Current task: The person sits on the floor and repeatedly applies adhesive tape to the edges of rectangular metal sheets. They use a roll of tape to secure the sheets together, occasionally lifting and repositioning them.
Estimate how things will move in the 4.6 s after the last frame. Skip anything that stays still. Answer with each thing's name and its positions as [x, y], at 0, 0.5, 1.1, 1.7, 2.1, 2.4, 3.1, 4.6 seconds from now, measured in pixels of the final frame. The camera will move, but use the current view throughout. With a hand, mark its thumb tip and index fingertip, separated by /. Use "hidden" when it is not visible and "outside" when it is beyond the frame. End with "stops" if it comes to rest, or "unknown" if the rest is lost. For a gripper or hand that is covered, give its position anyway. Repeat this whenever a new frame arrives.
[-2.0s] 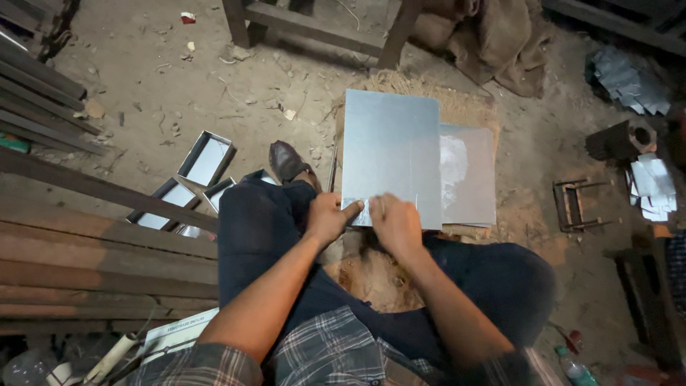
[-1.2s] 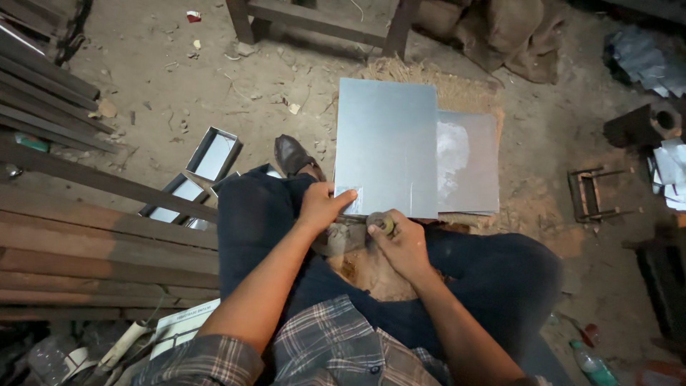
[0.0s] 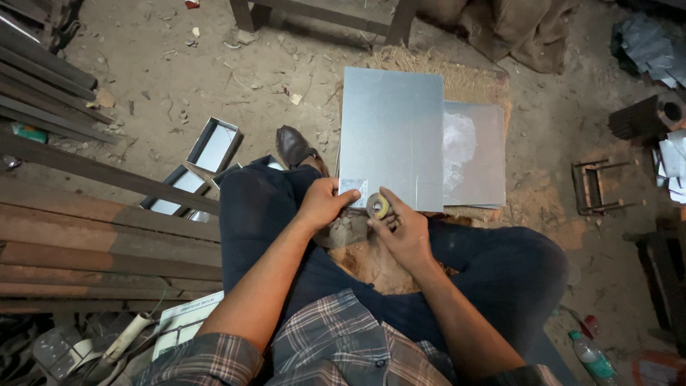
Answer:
small yellow tape roll: [378, 205] [379, 206] [402, 194] stops
left hand: [359, 193]/[354, 197] [359, 194]/[353, 194] [357, 212]/[351, 172] [352, 213]/[347, 178] [354, 215]/[347, 172] [352, 216]/[333, 170] [351, 211]/[335, 177] [349, 208]/[334, 196]
right hand: [369, 221]/[384, 187] [373, 221]/[385, 188] [393, 207]/[410, 179] stops

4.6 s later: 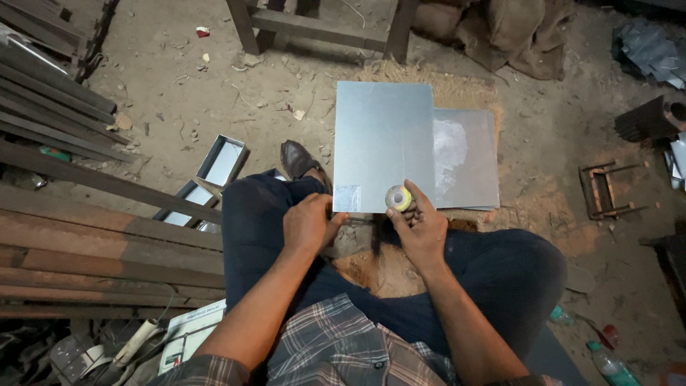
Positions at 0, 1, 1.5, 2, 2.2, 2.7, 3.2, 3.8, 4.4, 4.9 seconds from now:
small yellow tape roll: [399, 198] [398, 199] [390, 201] [378, 194] [375, 188] [373, 217] [373, 186] [373, 186] [378, 182] hidden
left hand: [346, 215]/[332, 204] [323, 190]/[323, 189] [352, 192]/[347, 198] [357, 195]/[354, 203] [358, 194]/[358, 196] [359, 196]/[354, 203] [358, 196]/[358, 201] stops
right hand: [390, 210]/[407, 182] [390, 211]/[407, 182] [384, 214]/[397, 184] [373, 205]/[381, 174] [371, 200]/[376, 172] [371, 227]/[372, 199] [367, 197]/[376, 170] [368, 198]/[376, 171] [377, 185]/[377, 162] [351, 182]/[345, 171]

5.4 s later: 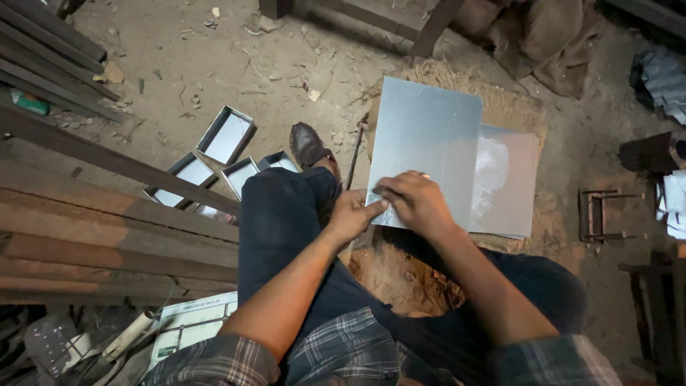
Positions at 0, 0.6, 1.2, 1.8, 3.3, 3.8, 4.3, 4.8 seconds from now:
plain grey metal sheet: [424, 155] [425, 159] [424, 157] [422, 160] [427, 158] [456, 176] [491, 179] [473, 179]
small yellow tape roll: hidden hidden hidden hidden [399, 252] [444, 249] [492, 245] hidden
small shiny metal square: [378, 208] [375, 208] [379, 209] [370, 210] [373, 205] [399, 224] [341, 175] [344, 170]
left hand: [384, 205]/[385, 204] [386, 205]/[377, 215] [383, 204]/[383, 209] [384, 206]/[370, 220] [379, 196]/[376, 200] [396, 219]/[392, 233] [333, 173]/[341, 179] [336, 174]/[347, 176]
right hand: [382, 193]/[378, 182] [377, 193]/[372, 184] [393, 193]/[389, 185] [373, 193]/[368, 185] [403, 245]/[397, 237] [433, 227]/[414, 228] [501, 221]/[490, 225] [512, 216]/[501, 207]

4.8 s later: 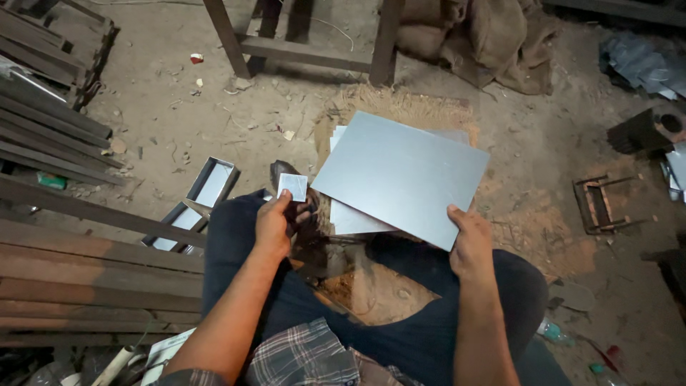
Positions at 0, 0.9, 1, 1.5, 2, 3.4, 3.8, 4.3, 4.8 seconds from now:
plain grey metal sheet: [402, 177] [389, 174] [383, 182] [368, 198] [369, 213] [546, 210] [640, 366] hidden hidden
small shiny metal square: [293, 188] [291, 190] [288, 186] [283, 190] [281, 189] [287, 198] [291, 186] [291, 189] [306, 194]
right hand: [451, 207]/[444, 201] [457, 210]/[448, 199] [452, 210]/[442, 201] [436, 216]/[425, 207] [441, 220]/[421, 206] [623, 272]/[605, 249] [670, 381]/outside outside [654, 317]/[651, 341]

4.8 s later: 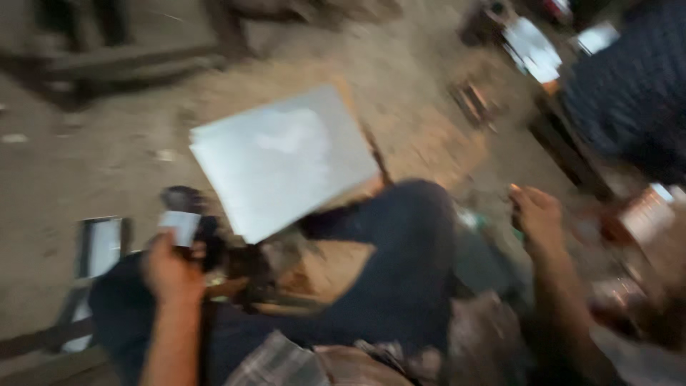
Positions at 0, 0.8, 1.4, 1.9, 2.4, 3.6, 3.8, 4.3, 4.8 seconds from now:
small shiny metal square: [179, 227] [202, 238] [203, 232] [192, 228] [199, 231] [223, 230] [224, 228] [217, 234] [222, 234]
metal sheet with white patch: [285, 161] [269, 171] [271, 168] [272, 168] stops
left hand: [164, 231]/[174, 228] [192, 235]/[209, 222] [191, 229]/[211, 228] [178, 229]/[193, 227] [207, 232]/[202, 243] [213, 236]/[206, 226] [213, 233]/[201, 215] [224, 254]/[198, 219] [225, 255]/[205, 221]
right hand: [515, 191]/[519, 211] [331, 175]/[345, 150] [327, 181]/[344, 150] [326, 187]/[344, 156] [325, 183]/[343, 153] stops

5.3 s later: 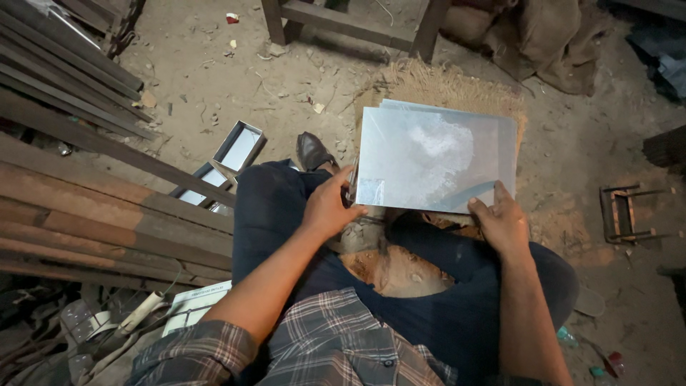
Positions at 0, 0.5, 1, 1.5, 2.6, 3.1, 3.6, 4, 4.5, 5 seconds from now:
small yellow tape roll: hidden hidden hidden hidden hidden [427, 229] [407, 196] [390, 183] [388, 178] [388, 186]
left hand: [366, 209]/[352, 165] [365, 206]/[360, 183] [363, 204]/[351, 202] [360, 204]/[350, 194] [345, 179]/[343, 179] [371, 181]/[352, 198] [377, 190]/[360, 202] [372, 188]/[367, 190] [371, 187]/[367, 189] [373, 188]/[364, 194]
right hand: [471, 202]/[504, 186] [471, 201]/[503, 184] [471, 198]/[502, 181] [471, 199]/[501, 181] [498, 187]/[496, 181] [418, 226]/[412, 203] [402, 202]/[407, 192] [389, 185]/[400, 170] [383, 185]/[391, 161] [390, 192]/[391, 173]

